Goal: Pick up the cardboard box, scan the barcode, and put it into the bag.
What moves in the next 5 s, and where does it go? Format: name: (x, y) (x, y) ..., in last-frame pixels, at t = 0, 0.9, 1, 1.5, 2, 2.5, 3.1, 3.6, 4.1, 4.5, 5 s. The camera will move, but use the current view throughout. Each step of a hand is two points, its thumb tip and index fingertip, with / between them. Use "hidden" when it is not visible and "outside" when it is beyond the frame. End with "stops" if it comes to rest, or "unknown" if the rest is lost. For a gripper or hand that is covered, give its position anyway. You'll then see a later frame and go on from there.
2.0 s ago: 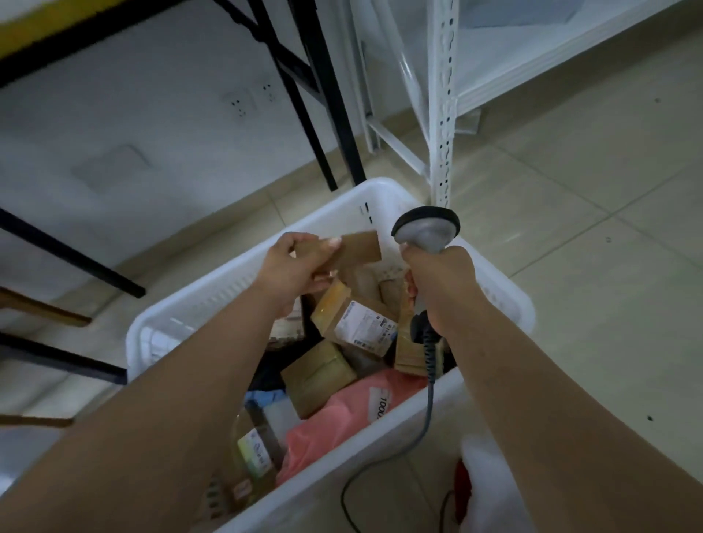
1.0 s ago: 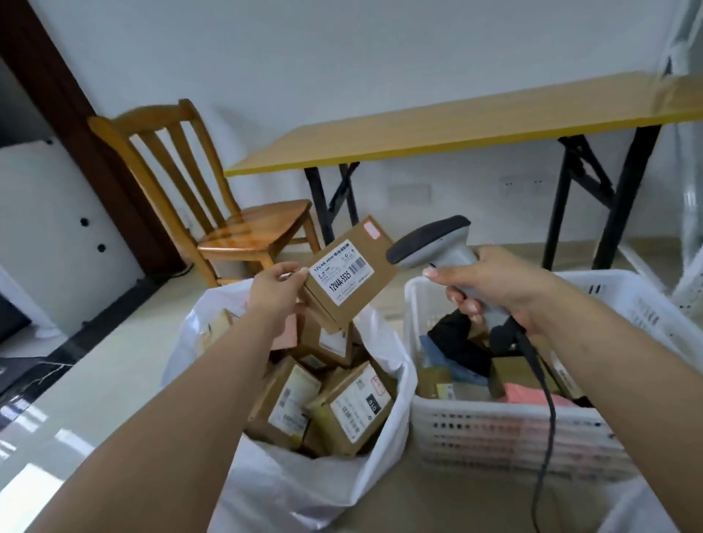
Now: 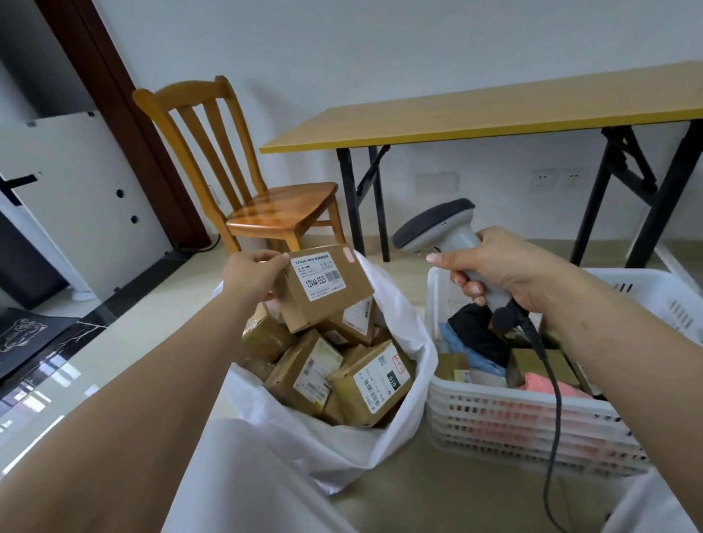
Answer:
grey corded barcode scanner: (454, 242) (489, 289) (504, 290) (671, 323) outside outside (623, 303) (510, 229) (464, 209) (444, 234) (450, 313)
flat brown box with white 12V label: (324, 286) (368, 317) stops
taped box with red sticker and yellow label: (669, 366) (669, 366) (669, 366) (661, 382) (654, 397) (647, 345) (491, 286) (358, 255) (304, 258) (288, 260) (349, 306)
left hand: (285, 253)/(284, 256) (350, 301)/(350, 290) (373, 298)/(365, 285) (580, 333)/(565, 315) (651, 412)/(631, 379) (625, 350)/(593, 347) (452, 271)/(445, 273) (317, 233)/(316, 237) (259, 235)/(258, 239) (253, 243)/(248, 246) (319, 290)/(315, 289)
right hand: (424, 259)/(446, 268) (466, 292)/(476, 302) (482, 293)/(490, 301) (641, 317)/(650, 331) (702, 339)/outside outside (596, 305)/(605, 317) (481, 252)/(510, 260) (437, 240)/(461, 243) (417, 257)/(438, 262) (426, 322)/(447, 323)

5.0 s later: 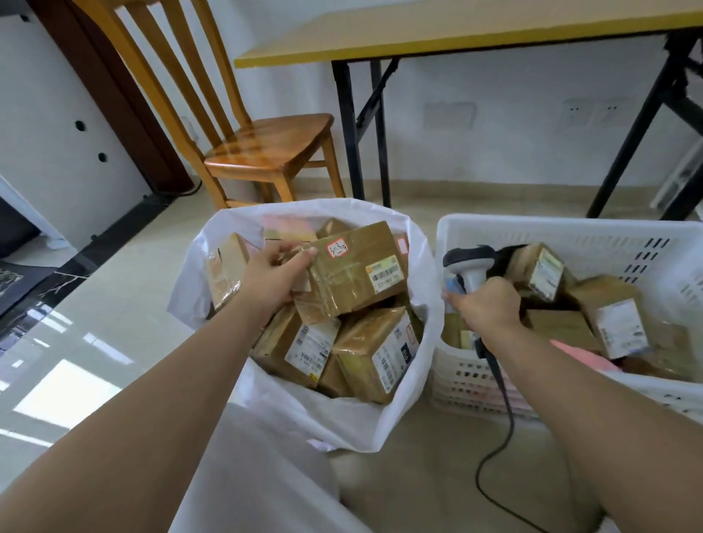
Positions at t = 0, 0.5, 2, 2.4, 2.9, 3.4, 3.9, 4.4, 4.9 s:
grey corded barcode scanner: (472, 277) (444, 311) (555, 280) (651, 284) (617, 271) (629, 274) (606, 250) (517, 156) (456, 114)
taped box with red sticker and yellow label: (351, 269) (349, 279) (390, 294) stops
taped box with pale green label: (536, 273) (536, 273) (536, 273) (536, 273) (535, 274) (541, 273) (491, 208) (355, 206) (289, 210)
left hand: (314, 248)/(309, 248) (308, 274)/(306, 269) (444, 263)/(435, 240) (547, 294)/(531, 274) (537, 281)/(510, 282) (549, 284)/(516, 290) (499, 235)/(473, 242) (358, 238)/(337, 239) (294, 232)/(271, 242)
right hand: (444, 288)/(468, 289) (430, 324)/(453, 319) (523, 285)/(532, 296) (616, 287)/(626, 295) (590, 272)/(592, 280) (601, 275)/(605, 280) (586, 231)/(579, 248) (473, 137)/(476, 179) (396, 101)/(414, 156)

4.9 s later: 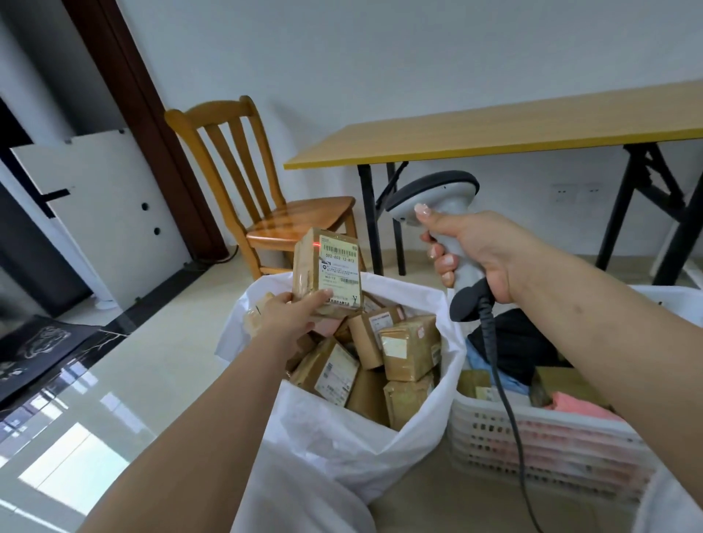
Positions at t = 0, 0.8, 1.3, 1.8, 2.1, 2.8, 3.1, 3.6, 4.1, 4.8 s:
grey corded barcode scanner: (445, 214) (455, 256) (485, 296) (618, 323) (673, 350) outside outside (684, 332) (531, 245) (413, 209)
taped box with pale green label: (328, 271) (352, 343) (366, 395) hidden hidden hidden hidden hidden (371, 398) (371, 398)
long box with white and blue label: (625, 345) (625, 345) (625, 345) (625, 345) (625, 345) (631, 365) (637, 370) (587, 310) (436, 263) (281, 265)
left hand: (334, 288)/(313, 296) (357, 360)/(322, 356) (368, 397)/(319, 426) (481, 330)/(465, 344) (544, 349)/(536, 344) (619, 367)/(581, 329) (624, 389)/(580, 343) (548, 304)/(531, 313) (402, 268)/(382, 264) (270, 264)/(246, 270)
right hand: (409, 208)/(421, 238) (422, 249)/(435, 273) (456, 288)/(458, 307) (587, 312)/(591, 329) (643, 338)/(655, 352) (673, 354)/(679, 363) (674, 347)/(681, 357) (653, 327)/(661, 338) (501, 249)/(510, 263) (384, 231)/(392, 243)

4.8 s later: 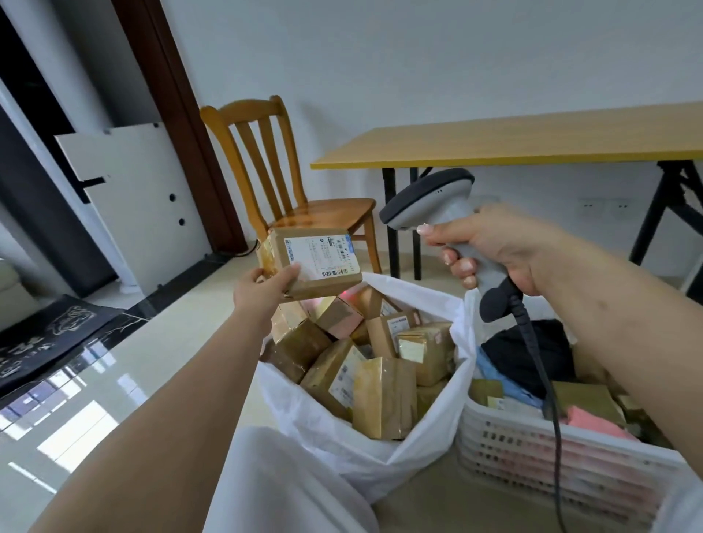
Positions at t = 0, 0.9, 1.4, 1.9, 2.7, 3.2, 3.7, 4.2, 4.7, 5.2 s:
grey corded barcode scanner: (445, 215) (455, 224) (453, 257) (515, 276) (698, 373) outside (693, 363) (637, 290) (602, 221) (569, 197)
long box with white and blue label: (311, 262) (311, 267) (327, 317) (366, 332) hidden hidden (356, 347) stops
square box with white label and 203 sticker: (585, 402) (585, 402) (585, 402) (585, 402) (583, 405) (574, 414) (565, 352) (520, 290) (495, 239) (427, 243)
left hand: (298, 260)/(273, 264) (298, 264)/(270, 268) (333, 321)/(279, 311) (393, 302)/(363, 280) (596, 388)/(560, 368) (609, 408)/(552, 381) (569, 352)/(545, 326) (498, 249)/(506, 285) (484, 262)/(469, 258) (424, 260)/(407, 256)
right hand: (416, 235)/(421, 247) (426, 246)/(430, 256) (427, 273)/(436, 285) (487, 288)/(496, 300) (666, 369)/(677, 380) (684, 375)/(697, 386) (663, 357)/(666, 371) (611, 268)/(601, 286) (560, 207)/(559, 231) (527, 202)/(540, 225)

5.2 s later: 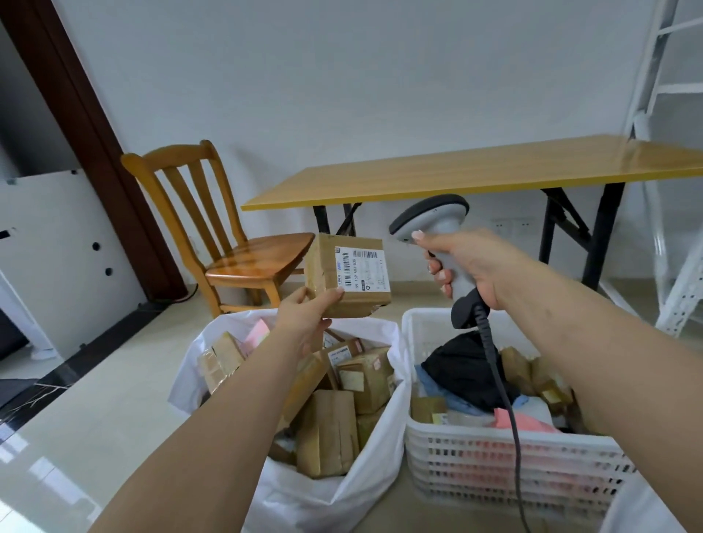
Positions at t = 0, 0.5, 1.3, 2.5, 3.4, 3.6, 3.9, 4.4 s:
grey corded barcode scanner: (439, 231) (423, 220) (347, 264) (380, 291) (423, 283) (483, 298) (569, 338) (526, 364)
square box with white label and 203 sticker: (348, 275) (316, 287) (219, 292) (323, 313) (345, 325) stops
small olive taped box with red sticker: (428, 410) (428, 410) (428, 410) (428, 410) (428, 410) (428, 410) (428, 410) (434, 425)
left hand: (340, 292)/(327, 289) (311, 296)/(282, 300) (221, 299)/(195, 308) (304, 292)/(297, 311) (340, 296)/(326, 293) (389, 306)/(378, 297) (463, 344)/(456, 329) (443, 395)/(439, 387)
right hand: (409, 237)/(423, 255) (390, 227)/(406, 247) (320, 272)/(333, 284) (378, 308)/(384, 304) (404, 295)/(410, 299) (468, 313)/(467, 315) (544, 346)/(548, 351) (510, 373)/(514, 377)

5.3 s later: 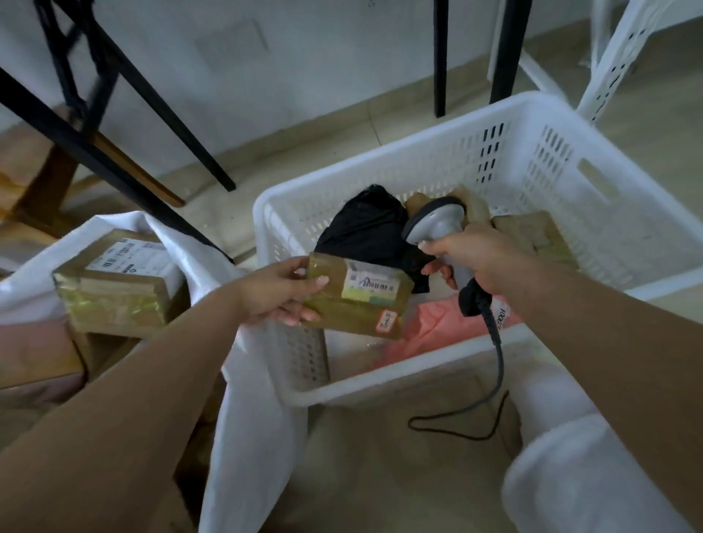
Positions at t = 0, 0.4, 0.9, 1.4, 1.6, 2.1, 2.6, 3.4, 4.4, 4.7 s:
grey corded barcode scanner: (442, 233) (475, 196) hidden hidden hidden hidden hidden outside (559, 219) (629, 220)
small olive taped box with red sticker: (358, 296) (338, 250) (182, 153) (87, 166) (96, 168) (104, 172) (111, 181) (13, 291) (34, 346) (34, 346)
left hand: (340, 283)/(328, 265) (221, 249)/(265, 240) unknown
right hand: (417, 247)/(426, 259) (427, 161)/(439, 215) unknown

